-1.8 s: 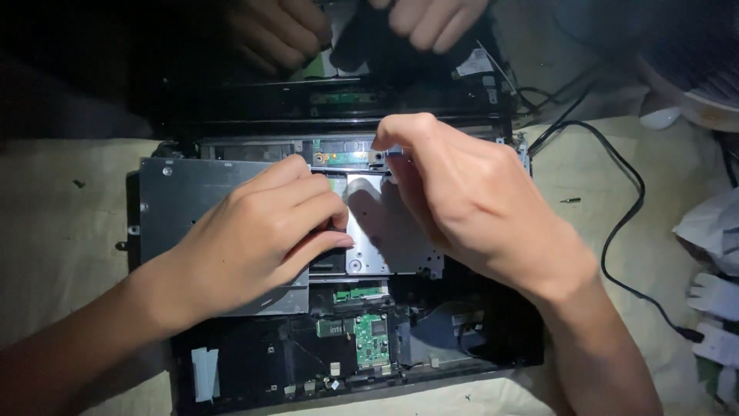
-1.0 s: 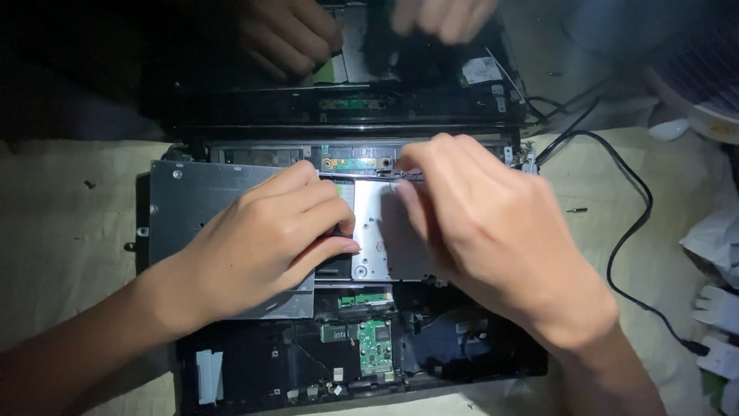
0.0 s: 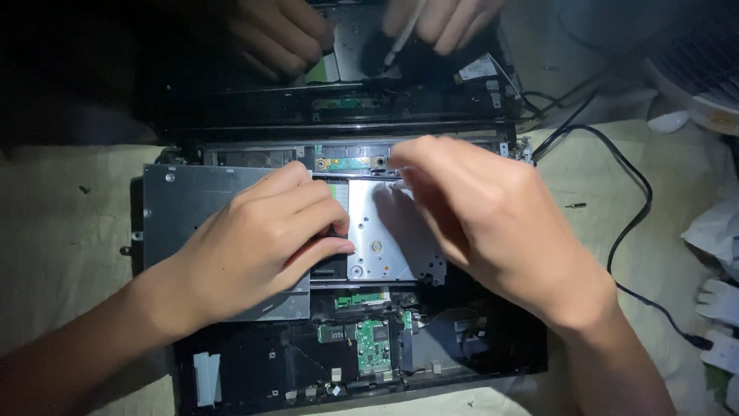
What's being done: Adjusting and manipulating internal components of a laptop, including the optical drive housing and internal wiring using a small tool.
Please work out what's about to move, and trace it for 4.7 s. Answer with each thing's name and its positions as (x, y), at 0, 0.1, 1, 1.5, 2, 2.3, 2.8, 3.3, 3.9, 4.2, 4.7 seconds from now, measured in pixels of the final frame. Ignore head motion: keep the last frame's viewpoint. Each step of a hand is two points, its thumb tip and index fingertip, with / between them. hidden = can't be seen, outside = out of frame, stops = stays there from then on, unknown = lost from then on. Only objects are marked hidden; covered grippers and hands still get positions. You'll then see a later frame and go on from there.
small white screwdriver: hidden (404, 184) (430, 174) (559, 130) (539, 146) (446, 249) (436, 237) (448, 250) (455, 240) (438, 247) (455, 252)
right hand: (409, 186)/(397, 170) (415, 189)/(392, 164) (417, 175)/(405, 144) (541, 129)/(530, 115) (521, 153)/(515, 148) (455, 259)/(466, 258) (449, 249)/(466, 251) (462, 270)/(447, 252) (447, 257)/(453, 240) (448, 258)/(459, 255) (451, 267)/(452, 249)

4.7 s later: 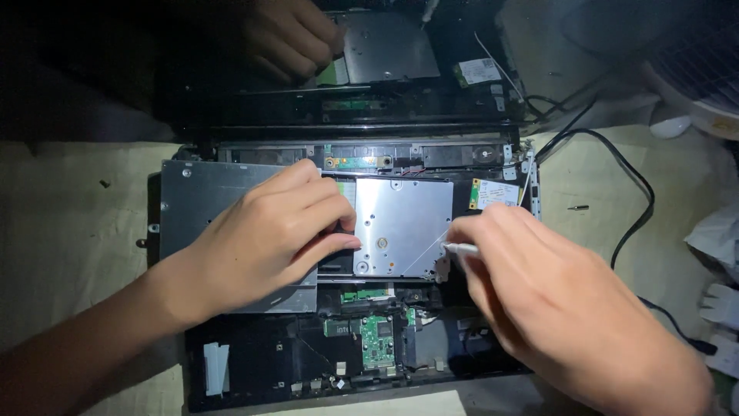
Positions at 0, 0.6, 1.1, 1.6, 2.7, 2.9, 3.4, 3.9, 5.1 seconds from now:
small white screwdriver: (462, 248) (456, 250) (449, 240) (461, 246) (459, 245) (458, 245) (457, 243) (454, 243) (563, 182)
right hand: (457, 263)/(459, 246) (451, 266)/(456, 247) (458, 254)/(461, 244) (473, 253)/(468, 230) (470, 251)/(466, 235) (470, 256)/(455, 232) (469, 258)/(461, 244) (465, 256)/(461, 245) (542, 190)/(534, 164)

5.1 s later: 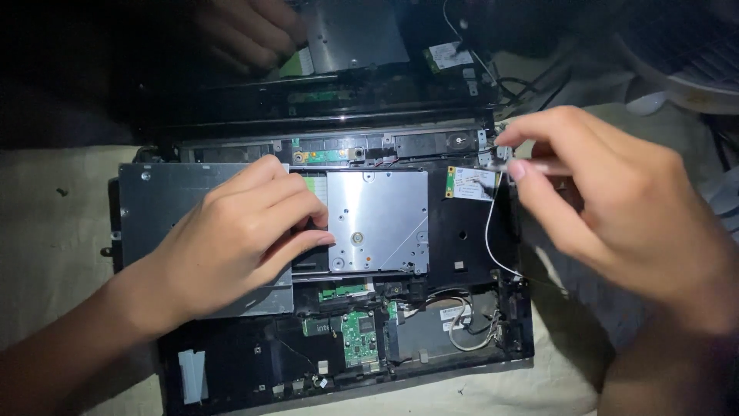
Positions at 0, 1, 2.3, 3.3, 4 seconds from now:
small white screwdriver: (533, 168) (431, 276) hidden (435, 272) hidden
right hand: (513, 176)/(504, 151) (446, 299)/(445, 277) (453, 289)/(443, 296) (460, 284)/(449, 303) (455, 286)/(416, 273)

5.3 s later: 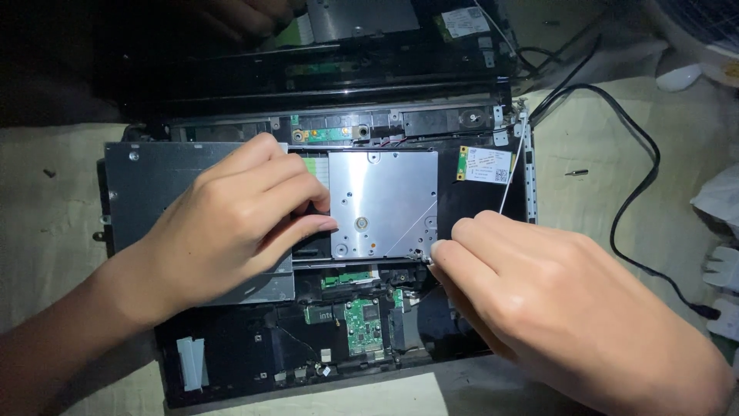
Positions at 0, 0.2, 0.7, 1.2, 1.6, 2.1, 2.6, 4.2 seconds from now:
right hand: (471, 275)/(472, 289) (450, 278)/(468, 287) (472, 282)/(470, 290) (430, 282)/(490, 297) (458, 270)/(439, 279) (456, 266)/(413, 243) (467, 285)/(421, 264) (443, 276)/(442, 262)

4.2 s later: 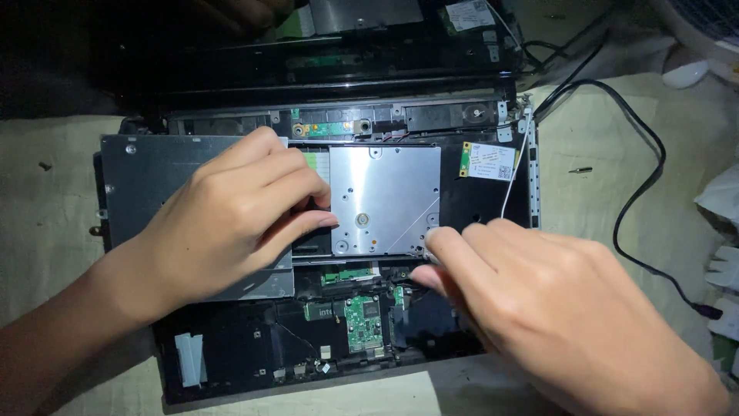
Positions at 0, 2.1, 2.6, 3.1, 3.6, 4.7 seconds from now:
small white screwdriver: (431, 258) (638, 115) (647, 115) (639, 100) (562, 158) hidden
left hand: (338, 222)/(321, 210) (405, 237)/(404, 252) (421, 237)/(406, 249) (402, 246)/(396, 259) (384, 241)/(392, 254) (421, 240)/(395, 255)
right hand: (448, 274)/(447, 260) outside (627, 114)/(627, 116) (623, 99)/(628, 105) (506, 182)/(558, 178) (488, 203)/(390, 189)

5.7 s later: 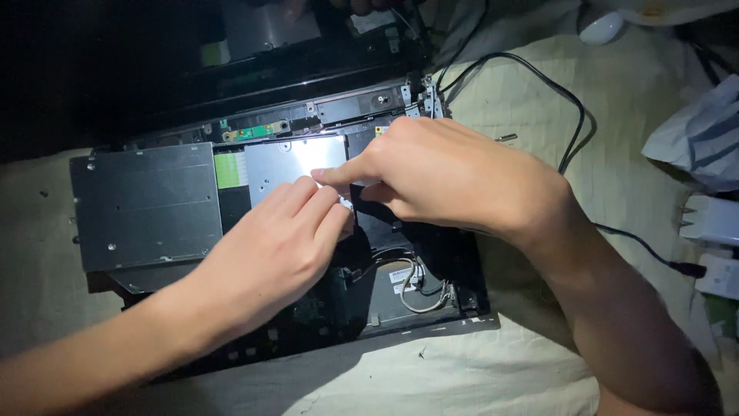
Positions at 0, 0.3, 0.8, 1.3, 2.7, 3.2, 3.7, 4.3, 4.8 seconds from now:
small white screwdriver: (364, 183) (365, 184) (367, 186) (369, 188) hidden hidden (733, 60) (636, 85) (625, 82)
silver optical drive cover plate: (291, 171) (291, 171) (291, 171) (291, 171) (291, 171) (291, 171) (291, 171) (297, 198) (225, 176)
left hand: (333, 216)/(327, 225) (344, 214)/(321, 233) (328, 223)/(331, 223) (314, 186)/(315, 184) (351, 76)/(366, 93) (357, 63)/(367, 79) (298, 278)/(290, 150) (307, 243)/(301, 160) (264, 152)/(216, 185)
right hand: (399, 179)/(306, 175) (402, 181)/(324, 196) (391, 189)/(313, 174) (396, 204)/(357, 204) unknown

